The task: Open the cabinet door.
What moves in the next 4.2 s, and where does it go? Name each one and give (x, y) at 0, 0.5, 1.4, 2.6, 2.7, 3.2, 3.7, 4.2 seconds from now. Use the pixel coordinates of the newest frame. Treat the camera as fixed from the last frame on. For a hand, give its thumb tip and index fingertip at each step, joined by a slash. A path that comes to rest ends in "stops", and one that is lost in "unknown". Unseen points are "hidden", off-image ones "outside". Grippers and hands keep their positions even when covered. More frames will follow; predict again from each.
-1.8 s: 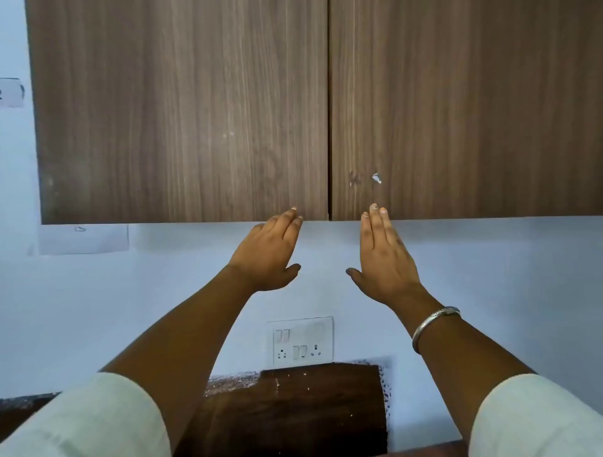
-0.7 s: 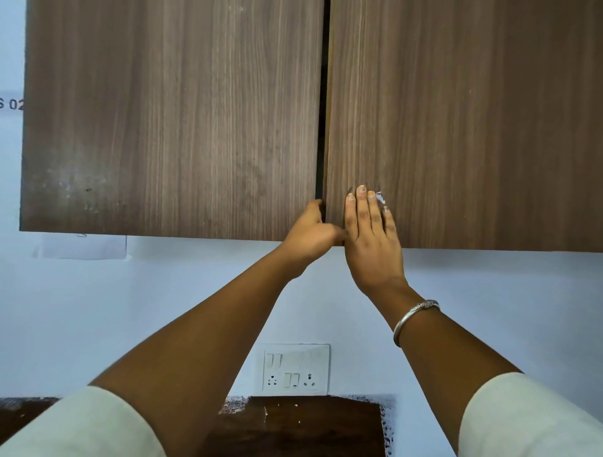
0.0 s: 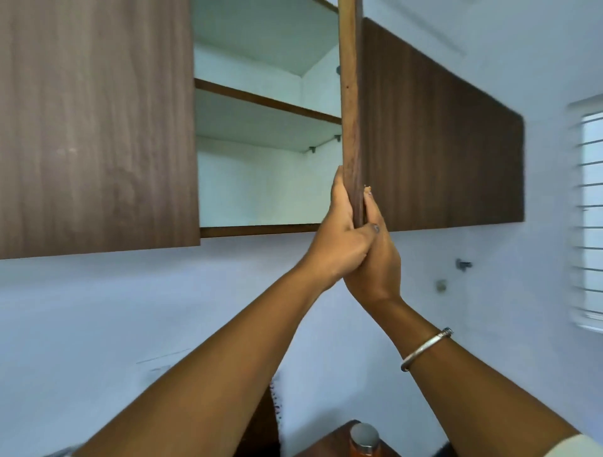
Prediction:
wooden cabinet door (right-hinged): (352, 108) (443, 104) (493, 117) (365, 157) (365, 157) (365, 157) (365, 157) hidden
wooden cabinet door (left-hinged): (98, 124) (98, 124) (98, 124) (98, 124) (98, 124) outside (3, 103) hidden
left hand: (376, 223)/(349, 163) (535, 214)/(488, 153) (578, 259)/(562, 226) (177, 271)/(173, 229) (164, 269)/(161, 225) (165, 271)/(163, 224) (188, 255)/(201, 187) outside
right hand: (346, 237)/(359, 200) (473, 236)/(466, 226) (552, 246)/(532, 247) (191, 251)/(207, 226) (181, 244)/(199, 222) (169, 236)/(203, 210) (190, 231)/(180, 227) outside

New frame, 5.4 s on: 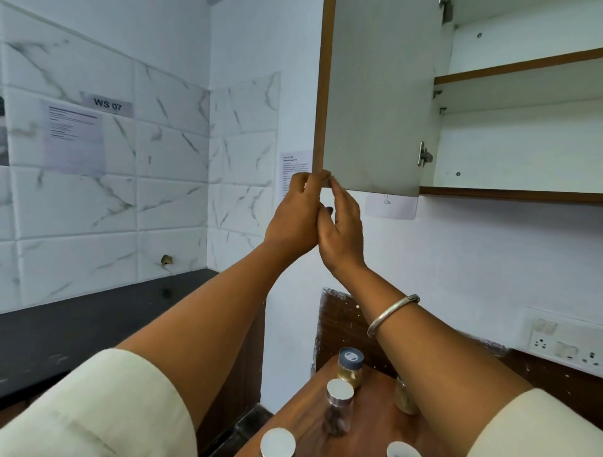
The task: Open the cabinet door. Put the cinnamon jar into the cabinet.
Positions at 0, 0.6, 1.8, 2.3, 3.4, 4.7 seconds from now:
wooden cabinet door (left-hinged): (377, 94) (376, 147) stops
cinnamon jar with silver lid: (278, 447) (278, 447) (283, 453) (311, 429) (398, 431) (498, 347)
left hand: (330, 207)/(327, 171) (298, 318)/(303, 275) outside/(263, 429) outside/(296, 402) outside/(365, 392) (476, 381)/(453, 331)
right hand: (322, 201)/(332, 175) (290, 300)/(301, 280) outside/(295, 427) (302, 423)/(325, 404) outside/(394, 424) (485, 386)/(500, 338)

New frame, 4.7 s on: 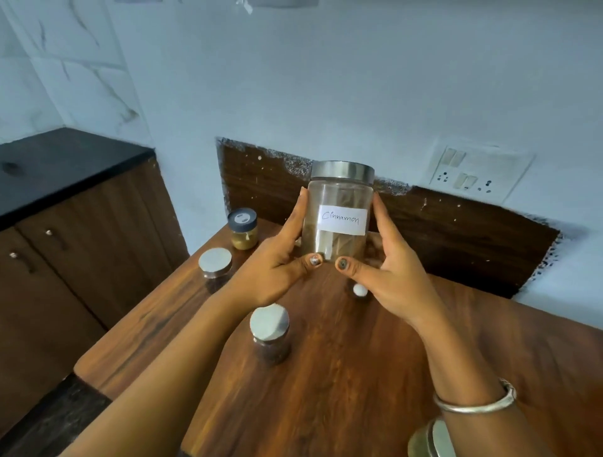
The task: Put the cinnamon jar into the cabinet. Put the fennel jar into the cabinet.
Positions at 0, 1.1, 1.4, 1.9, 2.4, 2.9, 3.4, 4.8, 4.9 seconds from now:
cinnamon jar with silver lid: (338, 212) outside outside outside outside stops
green fennel jar with silver lid: (432, 441) (432, 441) (432, 441) (432, 441) (432, 441) (432, 441) (432, 441) (485, 360) (488, 348)
left hand: (323, 253)/(306, 185) outside outside outside outside (371, 72)/outside (468, 381)/(485, 315) (507, 375)/(477, 325) (496, 344)/(490, 321)
right hand: (330, 259)/(372, 187) outside outside outside outside (364, 68)/outside (452, 371)/(478, 310) (521, 376)/(498, 356) (511, 369)/(483, 351)

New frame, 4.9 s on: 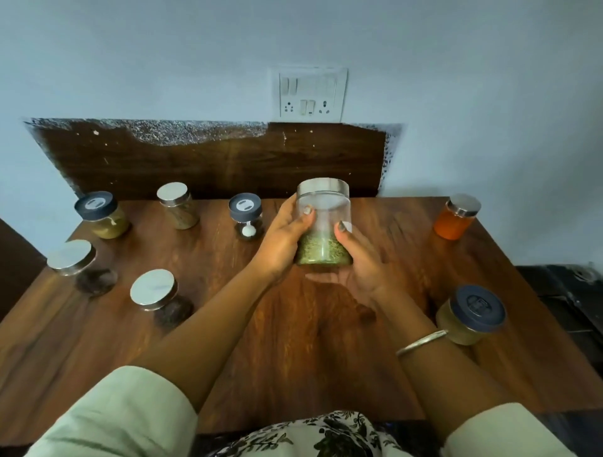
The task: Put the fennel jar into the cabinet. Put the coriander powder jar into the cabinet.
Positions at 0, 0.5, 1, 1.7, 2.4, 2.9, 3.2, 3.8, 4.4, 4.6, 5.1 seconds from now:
green fennel jar with silver lid: (323, 222) (294, 180) (247, 93) outside outside outside outside stops
coriander powder jar with dark gray lid: (470, 314) (470, 314) (470, 314) (470, 314) (470, 314) (470, 314) (470, 314) (470, 314) (470, 314) (483, 312) (474, 292)
left hand: (316, 212)/(316, 200) (295, 198)/(283, 160) (258, 127)/(212, 54) outside outside outside outside (286, 71)/outside (488, 315)/(479, 263) (478, 332)/(470, 281) (465, 306)/(452, 252)
right hand: (327, 224)/(318, 224) (299, 222)/(317, 166) (252, 154)/(284, 70) outside outside outside outside (287, 93)/(287, 12) (467, 325)/(483, 269) (471, 336)/(492, 290) (466, 300)/(486, 274)

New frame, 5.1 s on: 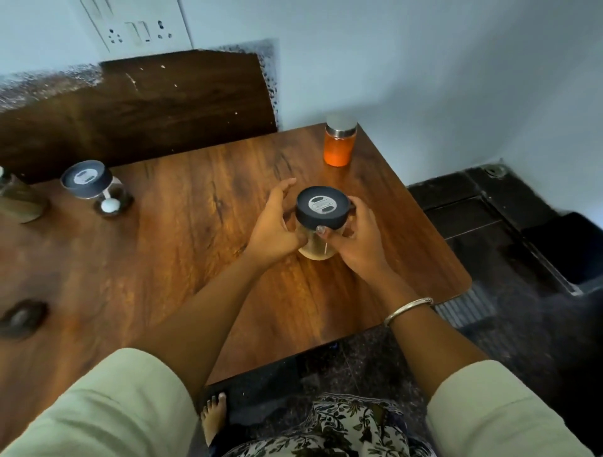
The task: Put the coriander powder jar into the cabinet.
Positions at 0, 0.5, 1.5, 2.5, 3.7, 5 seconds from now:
coriander powder jar with dark gray lid: (320, 221) (208, 160) (45, 79) outside hidden hidden
left hand: (312, 238)/(296, 182) (230, 200)/(168, 109) (55, 149)/(18, 75) unknown
right hand: (312, 231)/(338, 198) (225, 144)/(243, 121) (74, 143)/(100, 51) outside unknown

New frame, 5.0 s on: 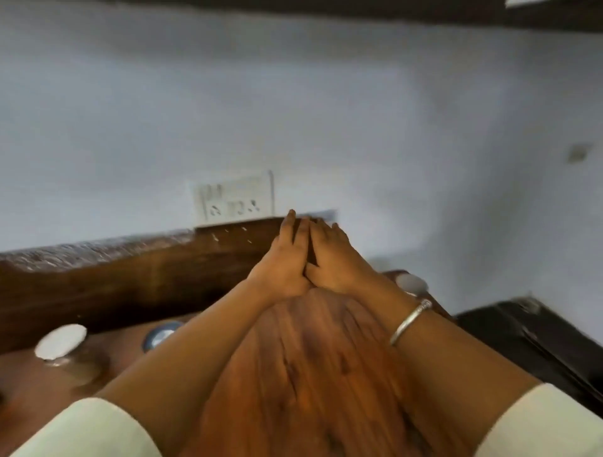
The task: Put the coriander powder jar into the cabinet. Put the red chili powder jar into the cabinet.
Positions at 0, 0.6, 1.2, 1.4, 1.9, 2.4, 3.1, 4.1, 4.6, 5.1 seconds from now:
red chili powder jar with silver lid: (412, 286) (406, 296) (400, 300) (399, 301) (349, 297) (280, 285) (244, 272) outside outside outside
left hand: (312, 271)/(303, 213) (418, 320)/(399, 279) (417, 321)/(388, 283) (419, 320)/(386, 278) (376, 309)/(327, 260) (262, 297)/(243, 257) (227, 305)/(179, 236) outside outside outside
right hand: (296, 260)/(305, 219) (408, 311)/(414, 282) (405, 305)/(422, 279) (399, 299)/(420, 280) (359, 292)/(373, 265) (259, 323)/(306, 255) (224, 337)/(261, 243) (108, 10)/outside outside outside

